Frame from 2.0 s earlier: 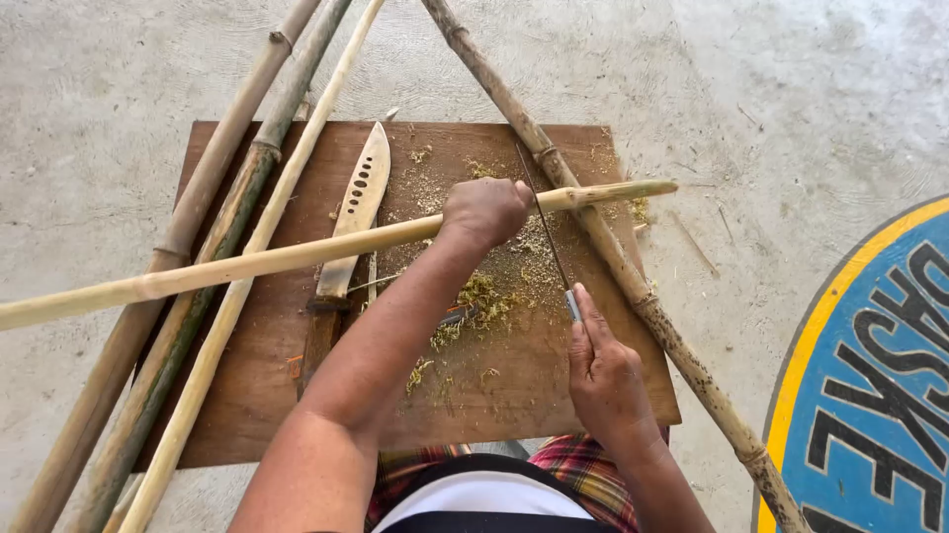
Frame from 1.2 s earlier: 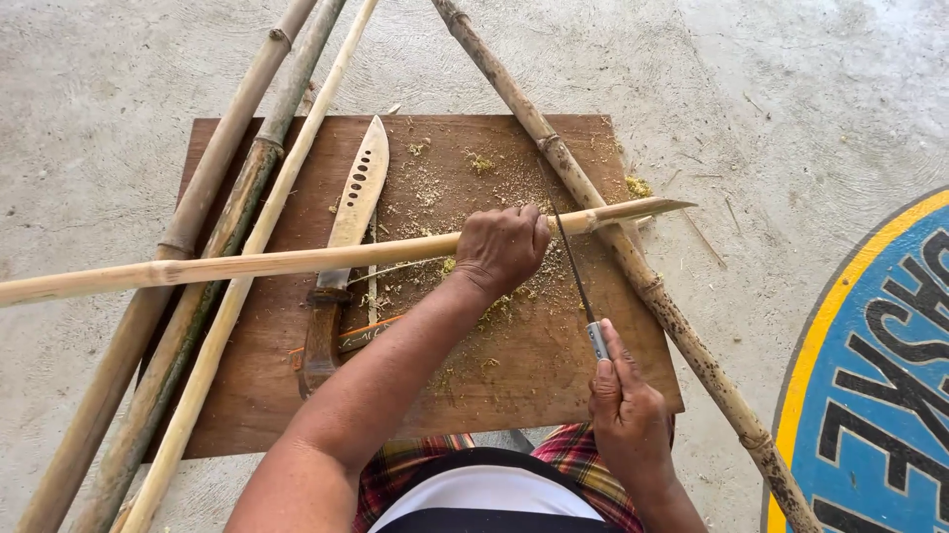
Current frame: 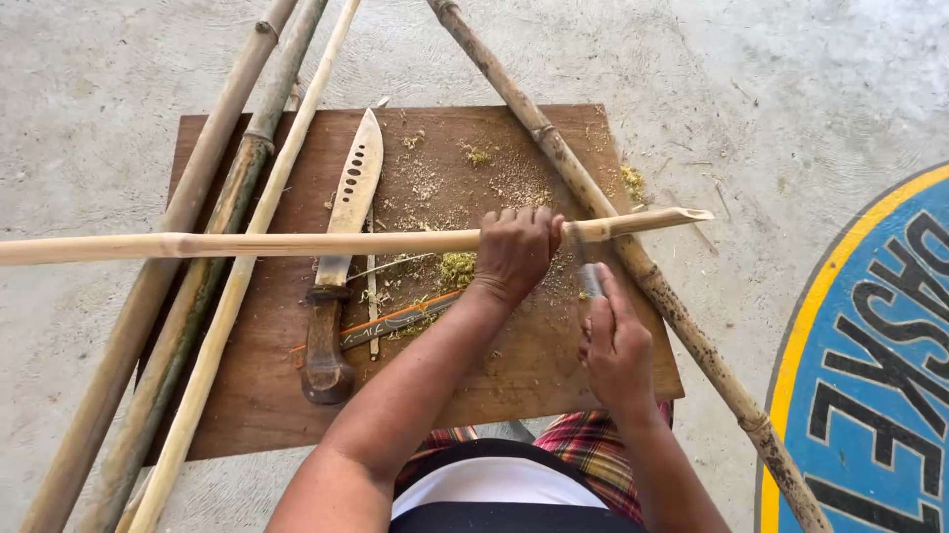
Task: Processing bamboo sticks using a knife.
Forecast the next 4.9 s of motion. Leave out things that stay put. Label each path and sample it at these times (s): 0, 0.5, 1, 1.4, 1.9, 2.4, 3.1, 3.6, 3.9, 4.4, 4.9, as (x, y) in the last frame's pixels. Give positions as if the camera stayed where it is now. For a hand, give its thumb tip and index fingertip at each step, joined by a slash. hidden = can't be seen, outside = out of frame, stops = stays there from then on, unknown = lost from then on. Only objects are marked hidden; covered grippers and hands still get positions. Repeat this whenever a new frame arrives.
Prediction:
thin saw knife with grey handle: (583, 259) (592, 265) (592, 269) (586, 272) (580, 285) (580, 292) (566, 212) (564, 207) (577, 274) stops
left hand: (560, 218)/(542, 228) (542, 258)/(535, 234) (554, 244)/(525, 259) (561, 215)/(540, 229) (557, 203)/(526, 233) (558, 202)/(523, 232) (556, 204)/(530, 228) (553, 208)/(530, 228) (552, 197)/(526, 231) stops
right hand: (597, 307)/(600, 272) (608, 351)/(616, 313) (605, 349)/(615, 310) (602, 357)/(609, 316) (598, 380)/(606, 336) (598, 380)/(604, 337) (579, 278)/(588, 239) (577, 265)/(586, 230) (592, 354)/(598, 311) (600, 351)/(607, 308) (604, 359)/(610, 316)

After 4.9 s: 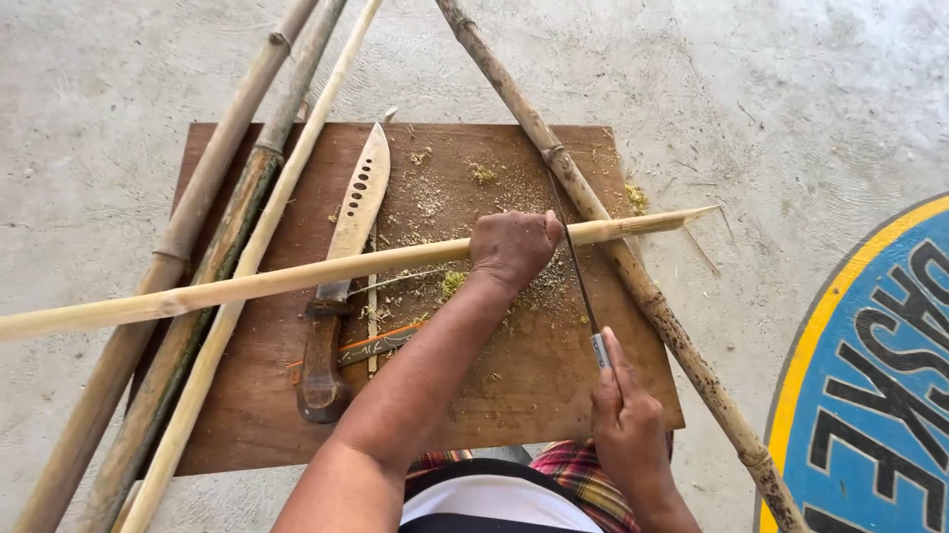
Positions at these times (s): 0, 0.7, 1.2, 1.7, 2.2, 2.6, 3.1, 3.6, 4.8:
peeled bamboo stick with pointed tip: (356, 265) (355, 265) (359, 255) (366, 260) (369, 262) (372, 263) (373, 262) (375, 259) (379, 250)
thin saw knife with grey handle: (583, 289) (556, 216) (558, 214) (576, 242) (830, 326) (742, 338) (716, 343) (665, 276) (589, 276)
dark-speckled bamboo pole: (624, 258) (624, 258) (624, 258) (624, 258) (624, 258) (621, 265) (576, 265) stops
left hand: (554, 210)/(528, 247) (549, 216)/(528, 251) (551, 211)/(521, 240) (568, 238)/(544, 259) (561, 229)/(534, 259) (564, 220)/(534, 255) (564, 216)/(536, 251) (561, 225)/(542, 228) (565, 207)/(540, 226)
right hand: (603, 373)/(610, 330) (576, 278)/(580, 244) (571, 267)/(579, 234) (592, 309)/(594, 275) (743, 402)/(781, 367) (692, 439)/(718, 404) (670, 447)/(693, 405) (651, 388)/(660, 346) (603, 364)/(615, 324)

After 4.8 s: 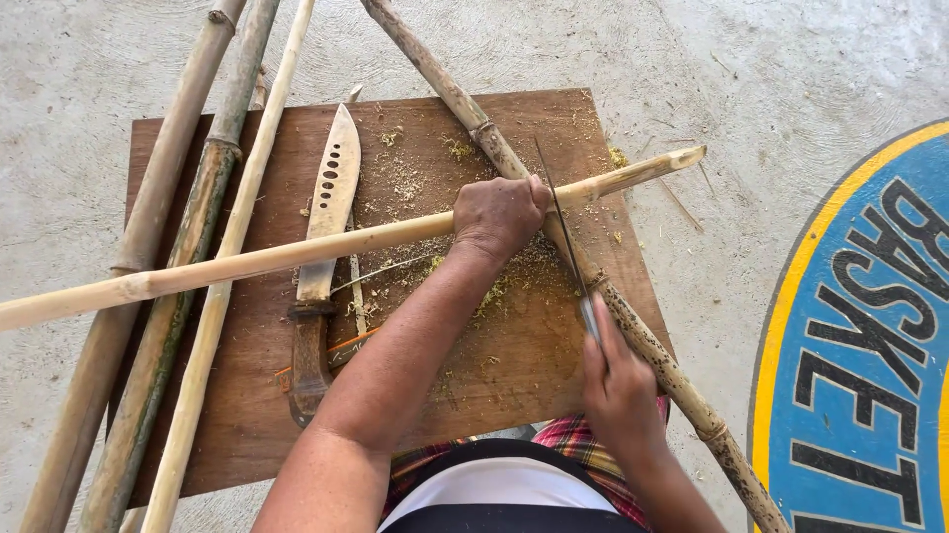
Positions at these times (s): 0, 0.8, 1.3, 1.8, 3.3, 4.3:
peeled bamboo stick with pointed tip: (353, 241) (340, 237) (334, 241) (343, 233) (338, 228) (329, 236)
thin saw knife with grey handle: (571, 252) (553, 213) (553, 233) (556, 213) (570, 257) (544, 183)
left hand: (542, 182)/(518, 203) (533, 175)/(504, 208) (526, 171)/(503, 211) (553, 198)/(522, 216) (529, 153)/(511, 195) (539, 200)/(516, 195)
right hand: (591, 339)/(601, 298) (568, 287)/(579, 245) (571, 303)/(579, 259) (559, 260)/(569, 224) (588, 351)/(598, 309) (559, 240)/(565, 204)

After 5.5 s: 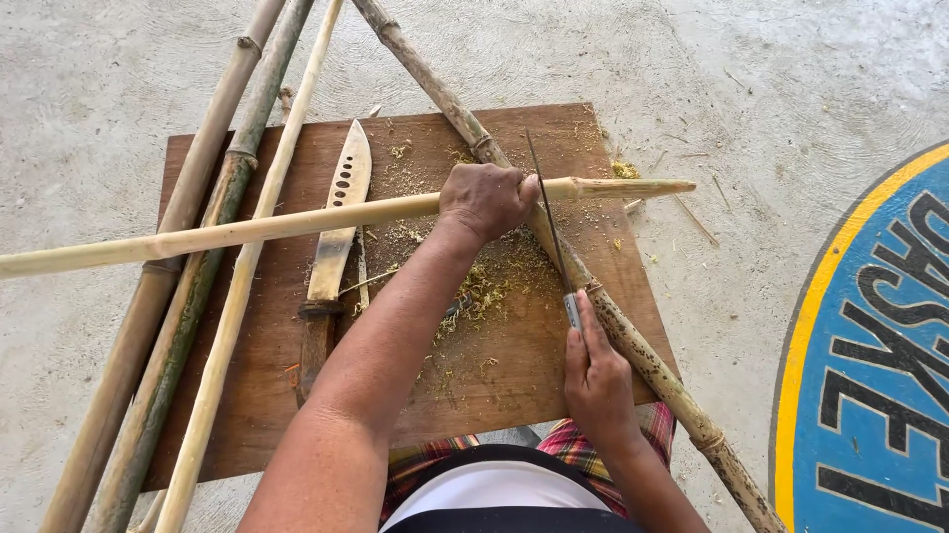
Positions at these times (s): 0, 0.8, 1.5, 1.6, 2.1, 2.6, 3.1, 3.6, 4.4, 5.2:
thin saw knife with grey handle: (556, 244) (553, 223) (569, 239) (571, 244) (557, 252) (558, 241) (560, 230) (546, 213) (532, 170) (563, 238)
right hand: (571, 333)/(584, 291) (573, 309)/(582, 268) (592, 338)/(602, 298) (589, 333)/(598, 292) (579, 337)/(586, 296) (582, 329)/(589, 288) (584, 319)/(590, 278) (565, 289)/(574, 245) (545, 235)/(556, 194) (580, 316)/(591, 272)

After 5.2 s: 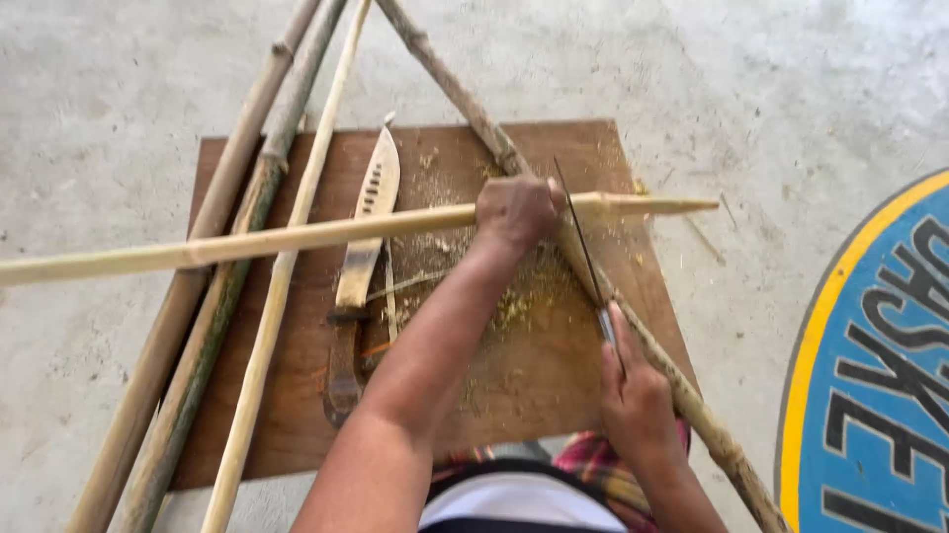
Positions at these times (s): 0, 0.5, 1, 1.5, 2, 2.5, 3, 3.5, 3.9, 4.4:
thin saw knife with grey handle: (587, 259) (585, 262) (586, 264) (585, 258) (576, 264) (588, 272) (577, 254) (584, 270) (574, 233) (572, 231)
left hand: (556, 199)/(532, 210) (559, 200)/(534, 223) (561, 202)/(537, 227) (555, 191)/(527, 223) (532, 205)/(512, 211) (538, 183)/(515, 210) (546, 196)/(525, 213) (536, 206)/(524, 209) (548, 194)/(529, 216) (544, 204)/(530, 212)
right hand: (603, 337)/(615, 293) (600, 327)/(611, 285) (610, 342)/(618, 299) (604, 325)/(613, 276) (599, 342)/(609, 300) (609, 371)/(616, 329) (593, 332)/(601, 290) (602, 354)/(613, 311) (587, 317)/(600, 274) (586, 303)/(598, 263)

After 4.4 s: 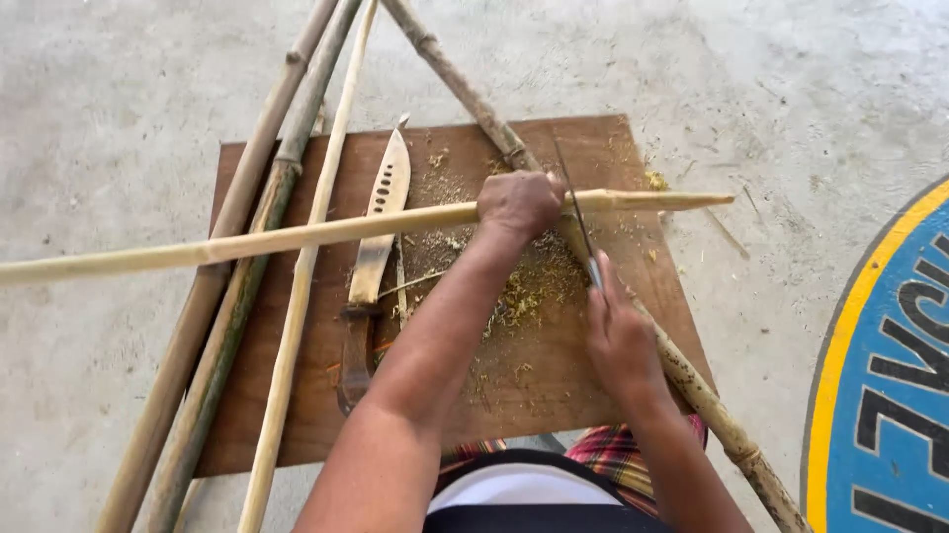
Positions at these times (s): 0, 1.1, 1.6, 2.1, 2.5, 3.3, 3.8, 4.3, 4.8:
peeled bamboo stick with pointed tip: (366, 227) (373, 228) (370, 230) (378, 232) (366, 250) (371, 259) (369, 257) (367, 268) (375, 272)
thin saw knife with grey handle: (580, 221) (653, 272) (606, 272) (599, 257) (573, 198) (602, 278) (584, 248) (578, 228) (591, 234)
left hand: (552, 195)/(539, 202) (584, 217)/(570, 206) (578, 210)/(556, 217) (582, 196)/(556, 228) (565, 193)/(548, 227) (575, 221)/(554, 226) (568, 204)/(543, 229) (569, 226)/(545, 226) (570, 254)/(533, 248)
right hand: (594, 291)/(606, 252) (643, 344)/(655, 298) (621, 362)/(634, 319) (611, 338)/(625, 295) (589, 255)/(602, 222) (626, 371)/(634, 330) (602, 318)/(609, 279) (603, 287)/(605, 253) (613, 314)/(618, 276)

